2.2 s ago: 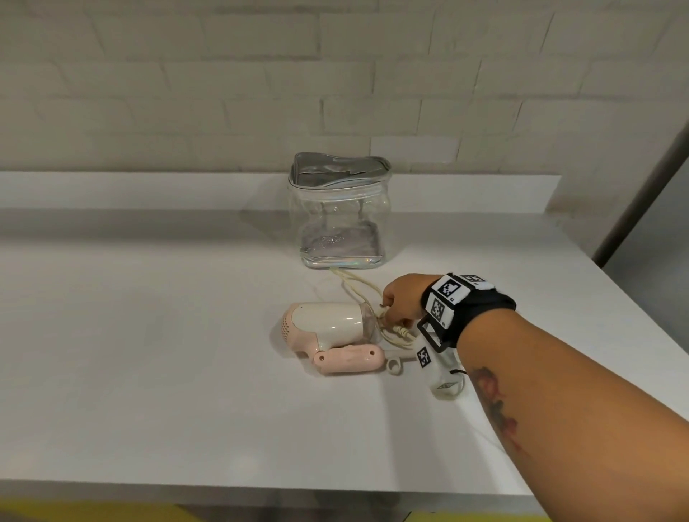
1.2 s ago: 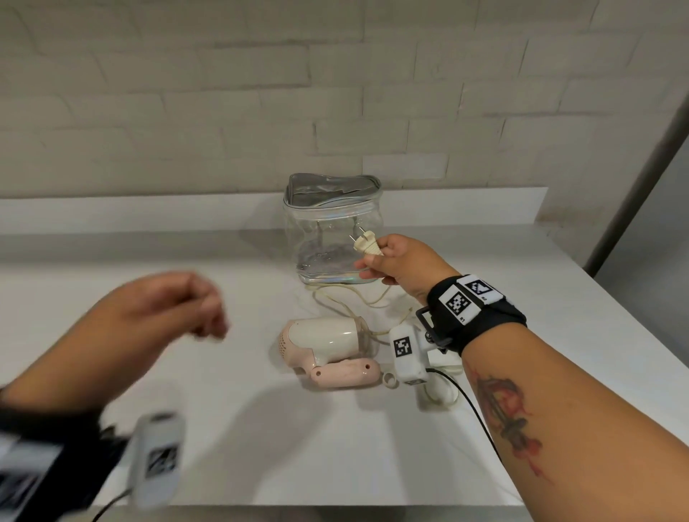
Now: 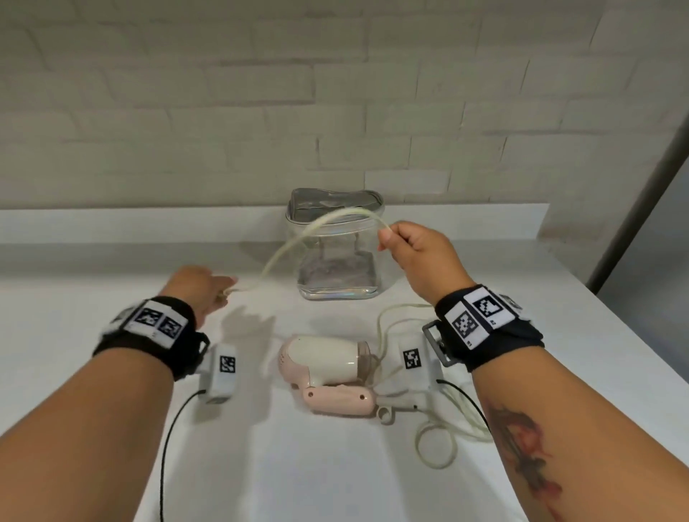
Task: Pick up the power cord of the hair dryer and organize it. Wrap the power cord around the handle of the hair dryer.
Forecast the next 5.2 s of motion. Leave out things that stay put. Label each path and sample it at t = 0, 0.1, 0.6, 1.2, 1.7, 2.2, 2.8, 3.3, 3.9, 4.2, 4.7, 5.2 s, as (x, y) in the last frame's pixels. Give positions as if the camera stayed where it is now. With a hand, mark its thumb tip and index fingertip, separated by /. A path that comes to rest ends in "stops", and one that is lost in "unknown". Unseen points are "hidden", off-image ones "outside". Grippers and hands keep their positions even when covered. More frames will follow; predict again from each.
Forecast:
pink and white hair dryer: (326, 370) (326, 370) (326, 370) (326, 370) (326, 370) (326, 370) (326, 370) (326, 370) (326, 370) (282, 372) (287, 334) (290, 313)
cream power cord with plug: (382, 226) (375, 212) (347, 186) (390, 148) (403, 177) (397, 175) (379, 248) (340, 275) (314, 211) (346, 217) (372, 252) (350, 306)
left hand: (243, 279)/(227, 278) (260, 279)/(236, 268) (315, 150)/(309, 174) (214, 198)/(217, 215) (403, 298)/(403, 284) (411, 302)/(415, 315) (265, 258)/(268, 275) (322, 211)/(324, 231) (303, 253)/(295, 270) (328, 310)/(319, 322) (314, 276)/(315, 300) (329, 246)/(326, 257)
right hand: (382, 228)/(380, 249) (376, 212)/(373, 233) (348, 193)/(364, 211) (421, 162)/(418, 188) (395, 82)/(387, 118) (424, 41)/(406, 81) (478, 101)/(472, 129) (365, 256)/(356, 168) (334, 178)/(336, 197) (418, 119)/(407, 137) (417, 229)/(417, 179) (316, 268)/(312, 241)

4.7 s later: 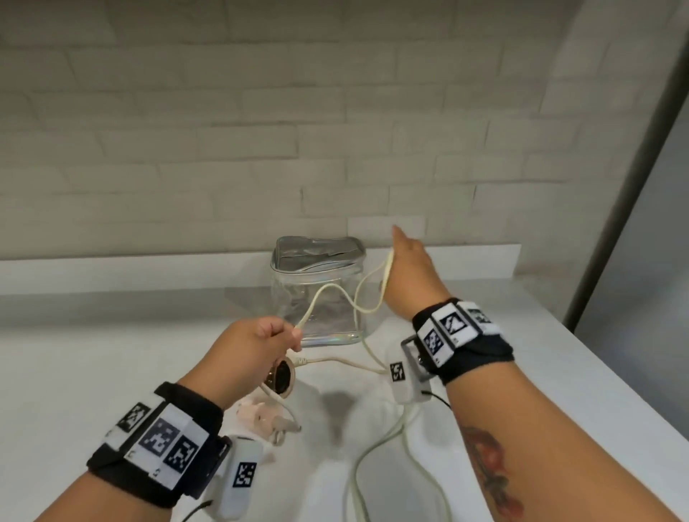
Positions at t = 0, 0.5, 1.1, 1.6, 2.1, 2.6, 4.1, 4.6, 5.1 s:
pink and white hair dryer: (269, 400) (274, 378) (278, 382) (307, 372) (310, 402) (300, 375) (299, 349) (272, 345) (299, 397)
cream power cord with plug: (355, 301) (334, 358) (328, 252) (314, 314) (332, 259) (285, 247) (260, 237) (288, 274) (298, 250)
left hand: (299, 328)/(299, 353) (313, 299)/(310, 310) (286, 275)/(290, 304) (305, 289)/(292, 242) (320, 282)/(338, 295) (264, 240)/(293, 229) (269, 232)/(271, 202) (300, 262)/(307, 258) (301, 250)/(326, 260)
right hand: (397, 278)/(395, 231) (300, 321)/(297, 293) (332, 258)/(338, 285) (337, 336)/(346, 343) (340, 255)/(340, 257) (319, 297)/(330, 315) (330, 318)/(345, 345) (344, 304)/(359, 321) (323, 255)/(324, 282)

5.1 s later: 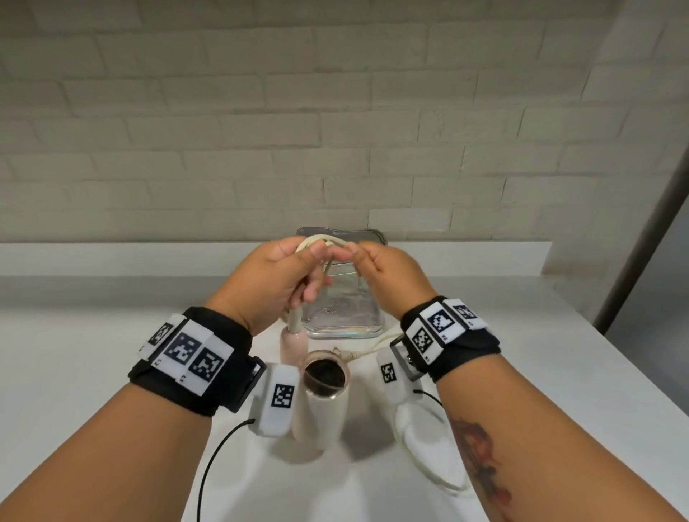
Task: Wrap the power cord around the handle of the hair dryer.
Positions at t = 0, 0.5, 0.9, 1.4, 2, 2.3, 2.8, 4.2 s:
pink and white hair dryer: (318, 393) (300, 337) (303, 380) (314, 369) (279, 361) (286, 387) (294, 340) (290, 350)
cream power cord with plug: (320, 242) (283, 229) (324, 266) (291, 235) (302, 273) (304, 242) (289, 230) (296, 248)
left hand: (323, 242)/(348, 254) (307, 226)/(325, 223) (334, 282)/(339, 301) (305, 230)/(315, 217) (319, 292)/(313, 289) (315, 241)/(318, 270) (305, 235)/(314, 212) (321, 275)/(317, 232)
right hand: (345, 248)/(345, 275) (357, 327)/(359, 338) (347, 245)/(367, 258) (316, 287)/(324, 301) (375, 242)/(379, 257) (355, 225)/(373, 255) (324, 299)/(317, 303) (321, 313)/(311, 310)

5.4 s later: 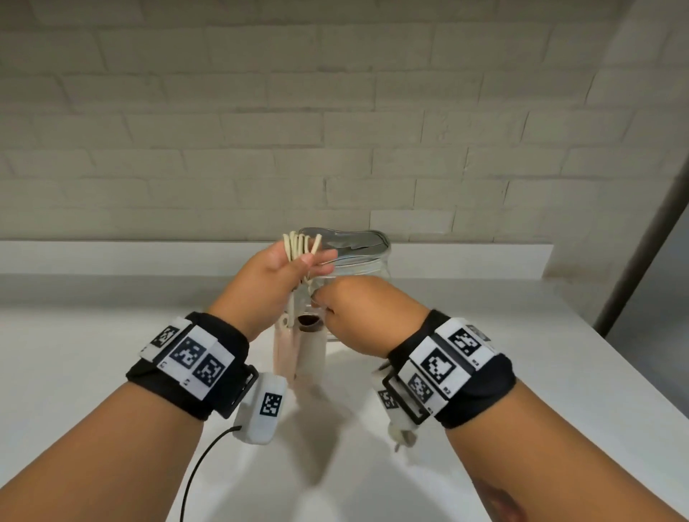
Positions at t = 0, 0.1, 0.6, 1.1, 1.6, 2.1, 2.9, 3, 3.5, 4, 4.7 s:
pink and white hair dryer: (300, 350) (293, 361) (290, 371) (300, 367) (301, 363) (301, 362) (308, 354) (309, 353) (314, 357) (311, 351) (310, 349)
cream power cord with plug: (301, 248) (316, 262) (308, 288) (323, 280) (327, 267) (329, 269) (343, 270) (342, 269) (343, 267) (341, 267) (331, 274)
left hand: (310, 253)/(326, 253) (327, 266)/(333, 277) (325, 298)/(322, 301) (341, 285)/(343, 283) (332, 273)/(343, 262) (321, 268)/(332, 256) (329, 251)/(333, 249) (330, 253)/(335, 250) (327, 259)/(335, 249) (341, 266)/(352, 262) (337, 247)/(344, 262)
right hand: (326, 305)/(315, 306) (331, 299)/(318, 305) (398, 218)/(404, 239) (334, 261)/(312, 269) (329, 281)/(319, 262) (347, 264)/(336, 261) (350, 270)/(343, 260) (352, 269)/(344, 262) (354, 249)/(357, 250) (335, 276)/(348, 252) (354, 284)/(348, 281)

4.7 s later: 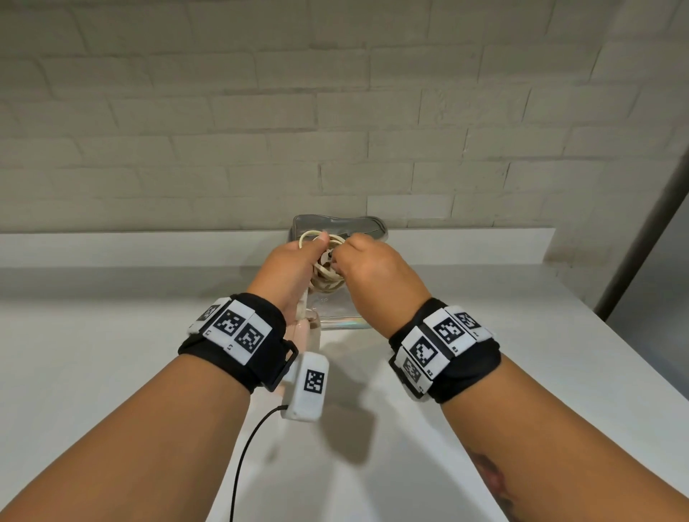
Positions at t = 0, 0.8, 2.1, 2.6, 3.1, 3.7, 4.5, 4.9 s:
pink and white hair dryer: (305, 338) (303, 336) (294, 350) (294, 354) (294, 358) (294, 354) (296, 351) (299, 351)
cream power cord with plug: (325, 262) (315, 264) (316, 264) (312, 265) (322, 276) (319, 273) (323, 274) (325, 268)
left hand: (331, 233)/(339, 249) (320, 242)/(329, 253) (321, 254)/(313, 248) (303, 247)/(295, 248) (314, 259)/(316, 257) (311, 249)/(311, 250) (320, 276)/(321, 259) (312, 267)/(319, 265)
right hand: (349, 271)/(342, 268) (333, 263)/(323, 259) (341, 251)/(346, 249) (404, 223)/(396, 225) (379, 256)/(370, 249) (344, 278)/(336, 276) (318, 278)/(323, 268) (324, 269)/(327, 274)

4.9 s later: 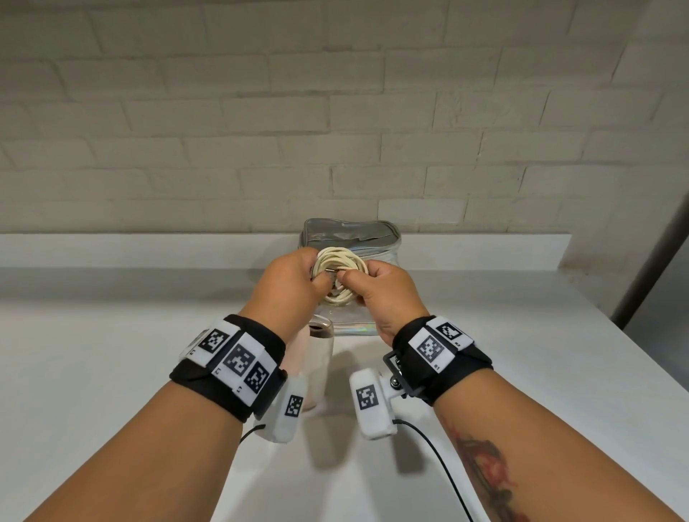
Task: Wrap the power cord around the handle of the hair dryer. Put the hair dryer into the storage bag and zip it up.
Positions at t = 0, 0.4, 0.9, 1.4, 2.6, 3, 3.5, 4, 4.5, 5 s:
pink and white hair dryer: (311, 360) (311, 358) (311, 355) (309, 353) (306, 354) (302, 360) (298, 349) (253, 335) (234, 347) (230, 324)
cream power cord with plug: (338, 274) (340, 280) (343, 277) (342, 278) (325, 278) (326, 282) (302, 267) (247, 252) (227, 260) (211, 230)
clear storage bag with silver lid: (352, 274) (352, 274) (352, 274) (352, 274) (352, 274) (352, 274) (352, 274) (345, 276) (355, 351) (365, 356)
left hand: (325, 273)/(332, 271) (328, 272)/(337, 268) (330, 270)/(339, 266) (331, 275)/(339, 267) (323, 264)/(328, 266) (316, 259)/(327, 267) (282, 231)/(286, 245) (228, 214)/(236, 231) (212, 220)/(221, 238) (178, 176)/(192, 195)
right hand: (338, 276)/(340, 281) (339, 277)/(337, 279) (344, 278)/(338, 265) (342, 273)/(337, 265) (332, 275)/(339, 268) (374, 246)/(360, 250) (336, 285)/(328, 277) (371, 278)/(356, 250) (366, 339)/(372, 325) (390, 231)/(381, 242)

